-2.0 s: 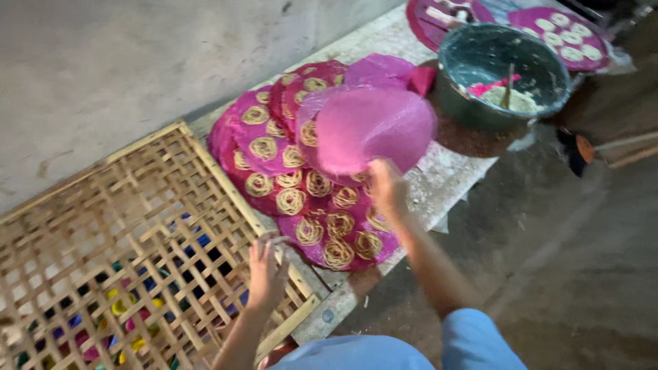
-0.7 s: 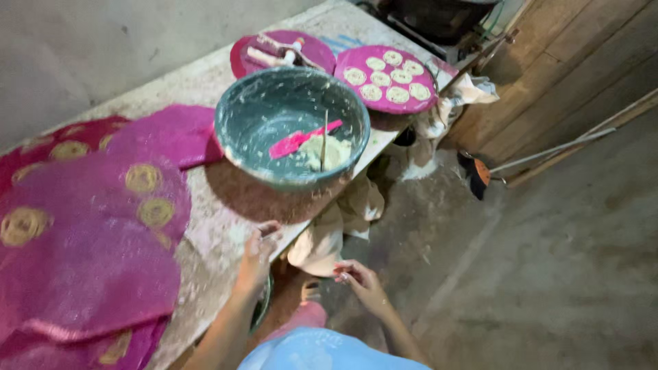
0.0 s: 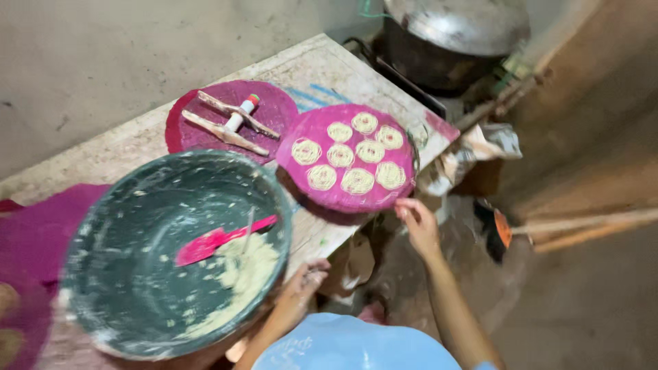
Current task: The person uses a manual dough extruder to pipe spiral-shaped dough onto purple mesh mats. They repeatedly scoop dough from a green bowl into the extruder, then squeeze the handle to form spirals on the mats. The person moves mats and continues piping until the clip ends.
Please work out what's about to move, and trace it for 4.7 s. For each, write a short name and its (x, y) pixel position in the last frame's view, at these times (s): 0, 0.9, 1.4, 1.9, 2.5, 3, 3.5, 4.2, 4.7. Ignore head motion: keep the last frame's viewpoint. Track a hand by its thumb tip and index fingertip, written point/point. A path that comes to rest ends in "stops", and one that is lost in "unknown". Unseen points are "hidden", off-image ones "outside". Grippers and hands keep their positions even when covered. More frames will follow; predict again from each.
magenta mesh mat with nine dough spirals: (350, 156) (351, 150) (337, 48) (326, 71) (329, 76) stops
purple mesh mat: (239, 119) (239, 119) (239, 119) (239, 119) (239, 122) (239, 110) (297, 129) (341, 164) (346, 153)
dark round woven tray: hidden hidden (353, 171) (353, 171) (354, 193) (347, 182) (345, 172) (343, 173) (350, 165)
dough extruder barrel with wooden handles: (240, 114) (240, 114) (240, 114) (240, 114) (240, 114) (226, 115) (258, 131) stops
wooden dough extruder plunger: (224, 134) (224, 134) (224, 134) (224, 134) (224, 134) (218, 143) (227, 152) (227, 152) (230, 143)
left hand: (319, 278)/(323, 266) (292, 190)/(278, 181) (290, 91)/(272, 82) (301, 119)/(285, 108) (311, 211)/(297, 205) (303, 197)/(303, 193) (301, 207)/(294, 202) (306, 204)/(291, 206) (326, 207)/(314, 199)
right hand: (402, 210)/(398, 202) (372, 110)/(375, 107) (350, 4)/(350, 3) (289, 46)/(287, 48) (267, 110)/(270, 112) (244, 84)/(255, 94) (315, 98)/(305, 96) (359, 126)/(355, 109) (253, 161)/(252, 119)

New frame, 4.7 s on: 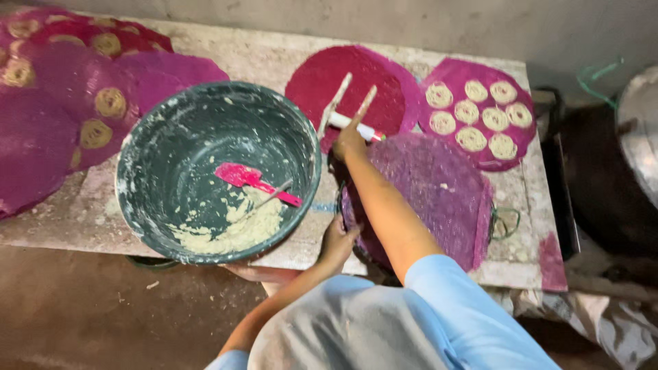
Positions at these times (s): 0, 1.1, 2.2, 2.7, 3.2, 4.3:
dough extruder barrel with wooden handles: (356, 124) (417, 230) (399, 227) (398, 213) (401, 207) (394, 180)
wooden dough extruder plunger: (331, 113) (454, 212) (426, 210) (423, 198) (431, 189) (410, 162)
left hand: (361, 227)/(359, 212) (351, 160)/(369, 135) (335, 166)/(345, 158) (350, 168)/(377, 175) (353, 195)/(361, 170) (320, 130)/(334, 134)
right hand: (339, 140)/(369, 105) (493, 248)/(460, 259) (459, 225)/(458, 262) (461, 219)/(450, 240) (472, 214)/(451, 238) (439, 168)/(442, 193)

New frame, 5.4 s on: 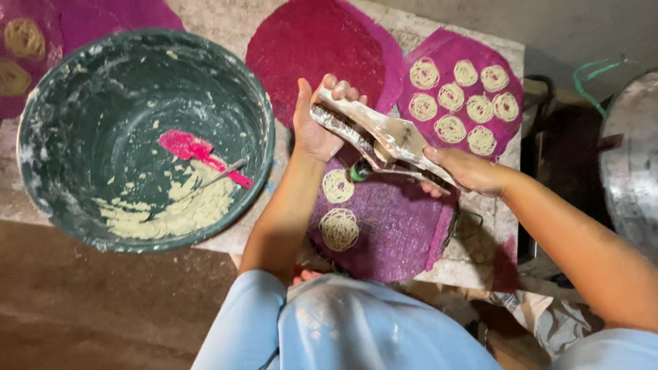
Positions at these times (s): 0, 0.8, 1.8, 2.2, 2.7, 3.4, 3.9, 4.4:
dough extruder barrel with wooden handles: (372, 154) (374, 138) (395, 136) (414, 133) (415, 128) (436, 111) (357, 153) (156, 179)
wooden dough extruder plunger: (397, 138) (388, 122) (418, 123) (432, 122) (432, 116) (451, 105) (392, 179) (375, 244)
left hand: (295, 80)/(330, 82) (303, 68)/(320, 80) (349, 85)/(365, 75) (355, 53)/(373, 76) (359, 53)/(374, 71) (401, 96)/(411, 117) (380, 199)/(397, 172) (222, 229)/(248, 189)
right hand: (427, 150)/(424, 183) (417, 131)/(422, 158) (449, 140)/(443, 167) (459, 142)/(457, 150) (462, 132)/(459, 150) (480, 126)/(475, 143) (452, 205)/(467, 155) (444, 234)/(453, 209)

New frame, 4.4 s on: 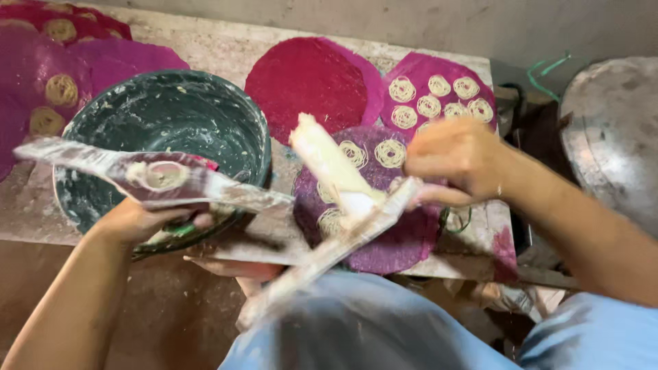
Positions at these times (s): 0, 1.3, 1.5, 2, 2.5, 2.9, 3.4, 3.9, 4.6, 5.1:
dough extruder barrel with wooden handles: (162, 179) (214, 248) (213, 250) (208, 254) (203, 257) (181, 265) (94, 243) (110, 218) (124, 221) (59, 192)
wooden dough extruder plunger: (350, 216) (225, 176) (224, 178) (216, 184) (209, 183) (178, 195) (74, 168) (116, 151) (126, 154) (45, 128)
pink plastic spatula: (206, 163) (206, 163) (206, 163) (206, 163) (206, 163) (206, 163) (189, 167) (230, 172) (231, 183) (207, 174)
flat bamboo stick: (221, 189) (221, 189) (221, 189) (221, 189) (221, 189) (221, 189) hidden hidden hidden (207, 175)
left hand: (218, 220)/(242, 189) (238, 256)/(241, 246) (239, 258)/(240, 246) (234, 261)/(235, 247) (230, 264)/(232, 255) (205, 270)/(208, 254) (133, 222)/(126, 219) (140, 190)/(123, 178) (146, 196)/(134, 186) (92, 175)/(57, 161)
right hand: (406, 199)/(412, 178) (374, 177)/(366, 170) (364, 172)/(352, 169) (383, 177)/(370, 173) (384, 174)/(367, 168) (385, 181)/(371, 171) (241, 202)/(210, 208) (258, 185)/(256, 182) (270, 205)/(251, 203) (237, 175)/(229, 168)

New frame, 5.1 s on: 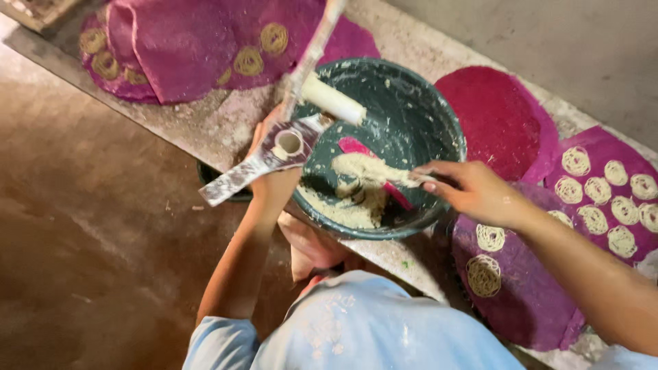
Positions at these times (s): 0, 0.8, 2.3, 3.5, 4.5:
dough extruder barrel with wooden handles: (287, 145) (331, 149) (353, 167) (303, 105) (561, 298)
wooden dough extruder plunger: (306, 86) (362, 111) (397, 135) (323, 59) outside
flat bamboo stick: (389, 175) (399, 150) (390, 179) (361, 175) (383, 205)
left hand: (314, 140)/(301, 119) (349, 158)/(342, 131) (365, 179)/(361, 140) (317, 124)/(301, 86) (587, 334)/(594, 302)
right hand: (424, 189)/(412, 178) (437, 178)/(427, 159) (429, 184)/(428, 181) (384, 192)/(377, 179) outside

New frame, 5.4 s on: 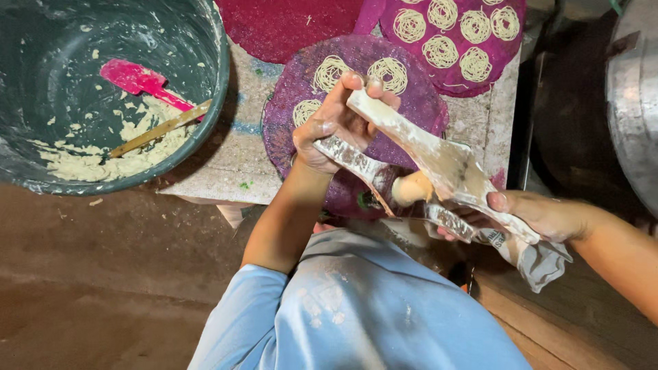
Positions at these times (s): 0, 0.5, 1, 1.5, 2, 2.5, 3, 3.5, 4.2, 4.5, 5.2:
dough extruder barrel with wooden handles: (389, 191) (385, 187) (391, 177) (392, 157) (395, 160) (377, 140) (373, 116) (374, 110) (396, 120) (420, 157) (414, 152)
wooden dough extruder plunger: (447, 173) (435, 172) (435, 161) (437, 143) (448, 151) (416, 114) (406, 91) (408, 85) (431, 99) (459, 140) (448, 134)
left hand: (328, 126)/(355, 86) (327, 116)/(341, 92) (327, 99)/(345, 80) (348, 119)/(371, 144) (293, 167)/(294, 131) (301, 50)/(318, 31) (300, 26)/(307, 24) (303, 16)/(318, 13) (336, 110)/(344, 80) (367, 55)/(398, 58) (368, 54)/(386, 66)
right hand: (495, 196)/(443, 213) (474, 198)/(449, 225) (472, 193)/(452, 214) (476, 180)/(440, 188) (489, 194)/(438, 193) (455, 137)/(431, 168) (438, 117)/(430, 154) (444, 113)/(436, 142) (471, 137)/(438, 162) (487, 162)/(464, 189) (476, 160)/(468, 193)

